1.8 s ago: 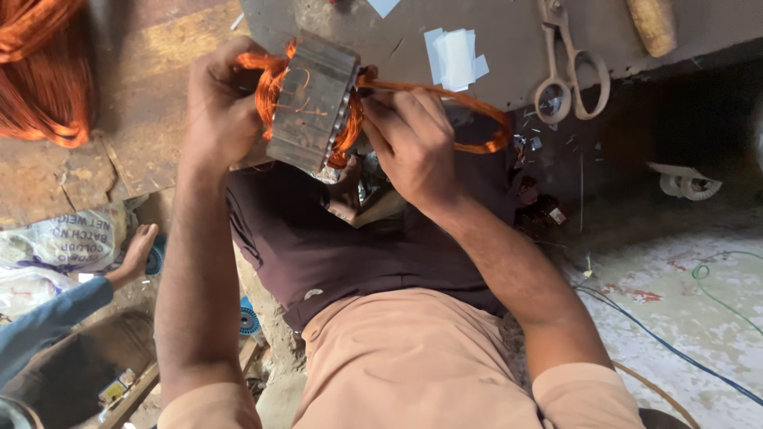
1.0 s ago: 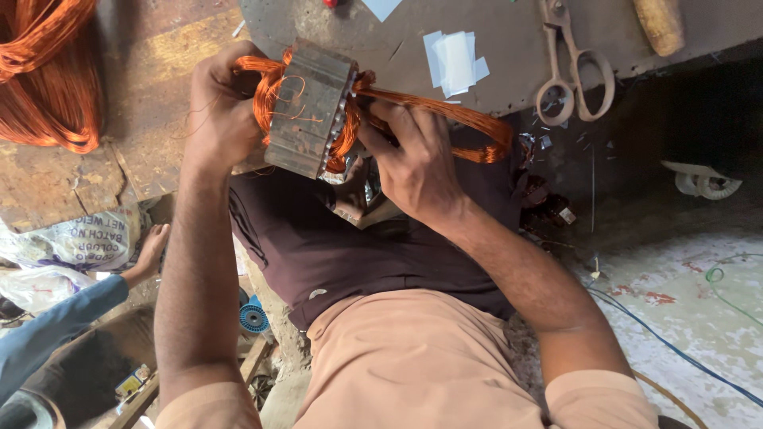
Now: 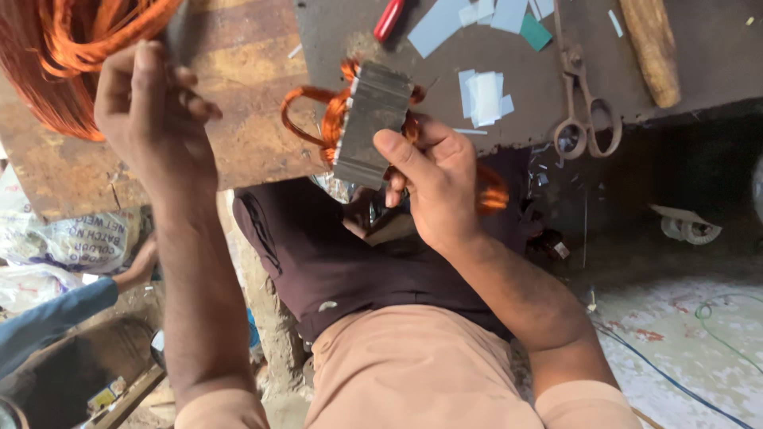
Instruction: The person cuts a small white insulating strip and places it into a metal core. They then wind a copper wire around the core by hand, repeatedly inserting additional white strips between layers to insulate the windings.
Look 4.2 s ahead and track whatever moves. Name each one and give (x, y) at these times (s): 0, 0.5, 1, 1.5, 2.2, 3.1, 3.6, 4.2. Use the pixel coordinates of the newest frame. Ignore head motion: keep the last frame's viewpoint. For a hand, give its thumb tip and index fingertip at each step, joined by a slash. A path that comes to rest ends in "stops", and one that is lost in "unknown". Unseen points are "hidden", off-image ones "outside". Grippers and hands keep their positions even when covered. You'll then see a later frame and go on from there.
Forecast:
metal stator core with copper windings: (372, 125) (374, 108) (374, 111) (374, 112) (375, 112) (370, 110) stops
long copper wire coil loop: (483, 181) (414, 182) (407, 178) (405, 178) (403, 178) (423, 225) (437, 197) (436, 208)
left hand: (149, 57)/(158, 57) (325, 85)/(338, 65) (317, 102)/(336, 88) (321, 112)/(333, 102) (325, 112)/(344, 94) (353, 101)/(356, 90) (341, 102)/(350, 82) (348, 99)/(353, 81)
right hand: (386, 144)/(379, 141) (417, 147)/(434, 128) (414, 155)/(416, 142) (414, 153)/(418, 145) (409, 150)/(415, 147) (401, 167)/(402, 156) (473, 197)/(472, 186) (494, 142)/(500, 116)

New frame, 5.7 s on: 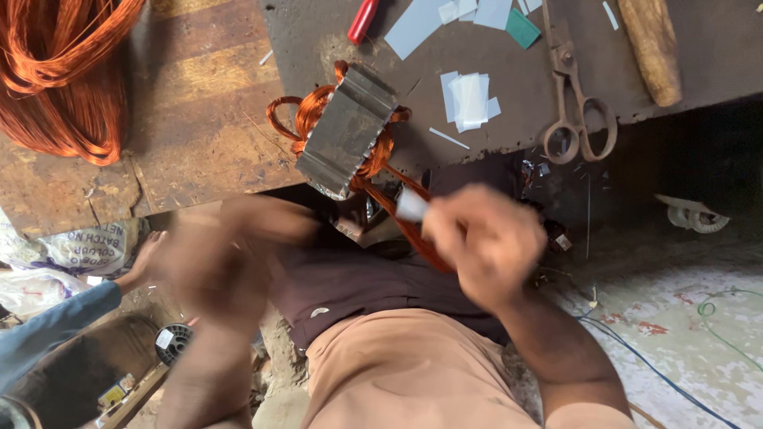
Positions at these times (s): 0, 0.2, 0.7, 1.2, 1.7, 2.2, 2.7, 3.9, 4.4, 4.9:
metal stator core with copper windings: (346, 130) (346, 130) (346, 130) (346, 130) (343, 130) (342, 124) (337, 123) (302, 97) (306, 151) (312, 149)
long copper wire coil loop: (405, 217) (402, 224) (404, 224) (406, 229) (403, 225) (402, 222) (382, 207) (434, 192) (454, 179) (454, 178)
left hand: (257, 220)/(268, 194) (182, 170)/(187, 172) (241, 121)/(238, 120) (300, 74)/(297, 69) (319, 109)/(321, 95) (322, 109)/(316, 102) (315, 105)/(314, 102) (301, 101)/(217, 25) (265, 111)/(237, 65) (341, 116)/(326, 59)
right hand: (432, 208)/(435, 211) (392, 169)/(397, 161) (388, 171)/(394, 168) (387, 168)/(394, 161) (382, 171)/(391, 165) (387, 164)/(390, 158) (391, 190)/(374, 164) (528, 259)/(516, 245) (554, 214)/(562, 204) (548, 213)/(558, 203)

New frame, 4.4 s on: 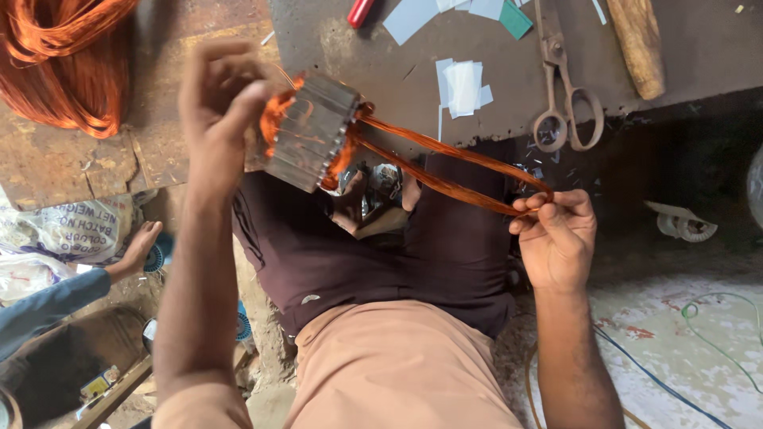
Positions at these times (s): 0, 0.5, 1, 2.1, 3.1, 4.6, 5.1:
metal stator core with copper windings: (311, 131) (317, 131) (316, 131) (320, 127) (320, 127) (320, 127) (319, 146)
long copper wire coil loop: (453, 170) (453, 169) (452, 164) (457, 172) (466, 178) (418, 167) (422, 166)
left hand: (273, 87)/(249, 42) (347, 101)/(335, 42) (365, 112)/(330, 34) outside (617, 133)/(589, 113) (307, 14)/(331, 33) (294, 130)/(304, 117)
right hand: (549, 208)/(557, 198) (544, 207)/(553, 198) (541, 207)/(551, 196) (565, 220)/(570, 211) (523, 211)/(490, 194) (380, 171)/(383, 160) (378, 176)/(376, 163)

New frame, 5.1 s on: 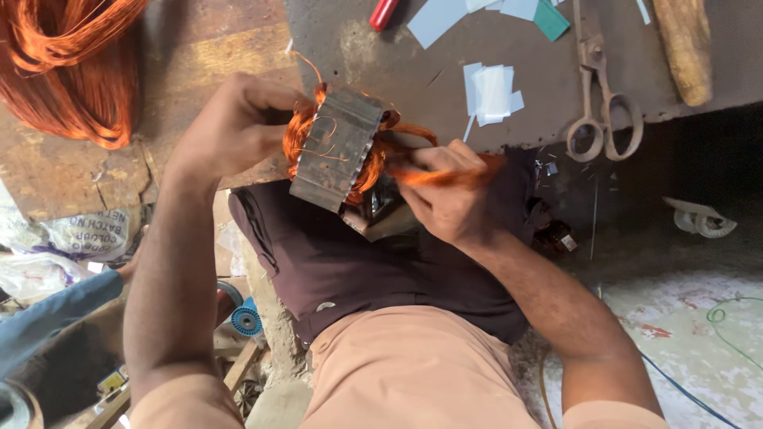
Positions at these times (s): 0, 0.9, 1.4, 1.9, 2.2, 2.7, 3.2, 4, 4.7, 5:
long copper wire coil loop: (439, 168) (434, 176) (432, 173) (430, 162) (427, 158) (425, 152) (423, 144) (418, 135) (414, 124) (415, 117)
left hand: (307, 132)/(318, 118) (333, 151)/(327, 138) (335, 146)/(328, 145) (341, 136)/(341, 118) (331, 137)/(333, 119) (324, 131)/(319, 117) (324, 131)/(324, 116) (287, 118)/(287, 111) (283, 114)/(287, 94) (303, 118)/(306, 91)
right hand: (393, 178)/(391, 165) (390, 171)/(397, 172) (385, 173)/(397, 173) (391, 158)/(383, 146) (384, 159)/(388, 152) (380, 155)/(391, 149) (381, 153)/(391, 146) (381, 154)/(393, 153) (400, 146)/(405, 146) (397, 141)/(406, 145)

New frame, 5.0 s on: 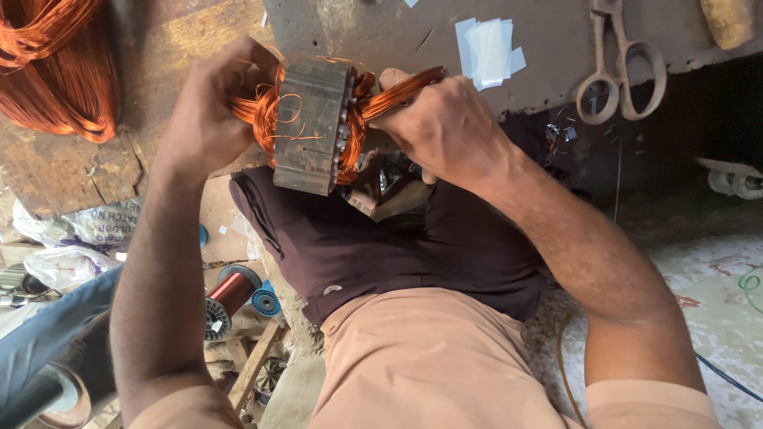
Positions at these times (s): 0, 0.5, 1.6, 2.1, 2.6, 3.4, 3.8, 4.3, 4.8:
metal stator core with copper windings: (310, 126) (303, 123) (304, 127) (308, 129) (310, 130) (302, 118) (318, 113) (320, 122) (323, 121)
long copper wire coil loop: (401, 94) (397, 104) (393, 89) (396, 90) (397, 94) (399, 89) (395, 135) (403, 164) (390, 181)
left hand: (280, 105)/(278, 75) (269, 104)/(258, 90) (282, 133)/(285, 96) (292, 138)/(295, 93) (288, 136)/(290, 96) (283, 141)/(283, 108) (256, 104)/(248, 62) (270, 130)/(289, 90) (278, 129)/(308, 98)
right hand: (381, 122)/(392, 126) (366, 137)/(372, 132) (373, 119)/(379, 104) (351, 115)/(371, 111) (364, 123)/(374, 116) (326, 182)/(335, 154) (402, 142)/(403, 124) (416, 151)/(430, 124) (394, 144)/(391, 134)

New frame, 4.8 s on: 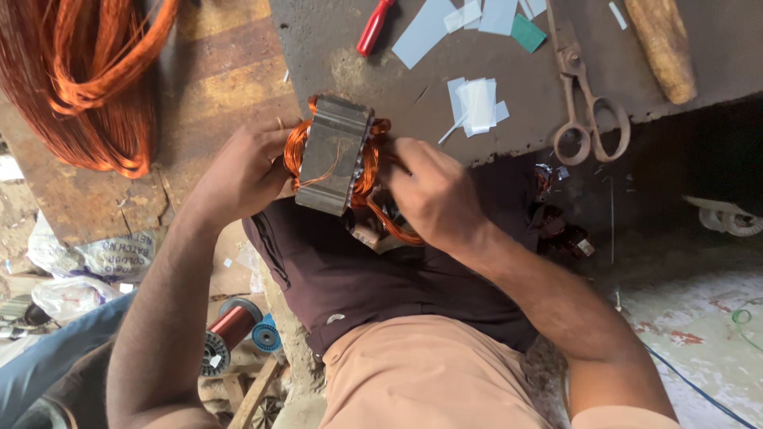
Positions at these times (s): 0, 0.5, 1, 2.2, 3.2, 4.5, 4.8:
metal stator core with copper windings: (333, 155) (330, 152) (329, 155) (324, 160) (315, 156) (326, 145) (311, 137)
long copper wire coil loop: (391, 209) (408, 196) (391, 228) (383, 220) (384, 220) (399, 224) (415, 117)
left hand: (292, 161)/(320, 135) (292, 168)/(317, 135) (302, 166)/(324, 143) (291, 159)/(311, 137) (320, 156)/(328, 112) (308, 149)/(311, 101) (302, 120)/(286, 83)
right hand: (395, 176)/(393, 167) (426, 186)/(428, 166) (383, 181)/(379, 169) (376, 172)/(375, 161) (381, 174)/(383, 171) (390, 124)/(350, 84) (353, 175)/(310, 161)

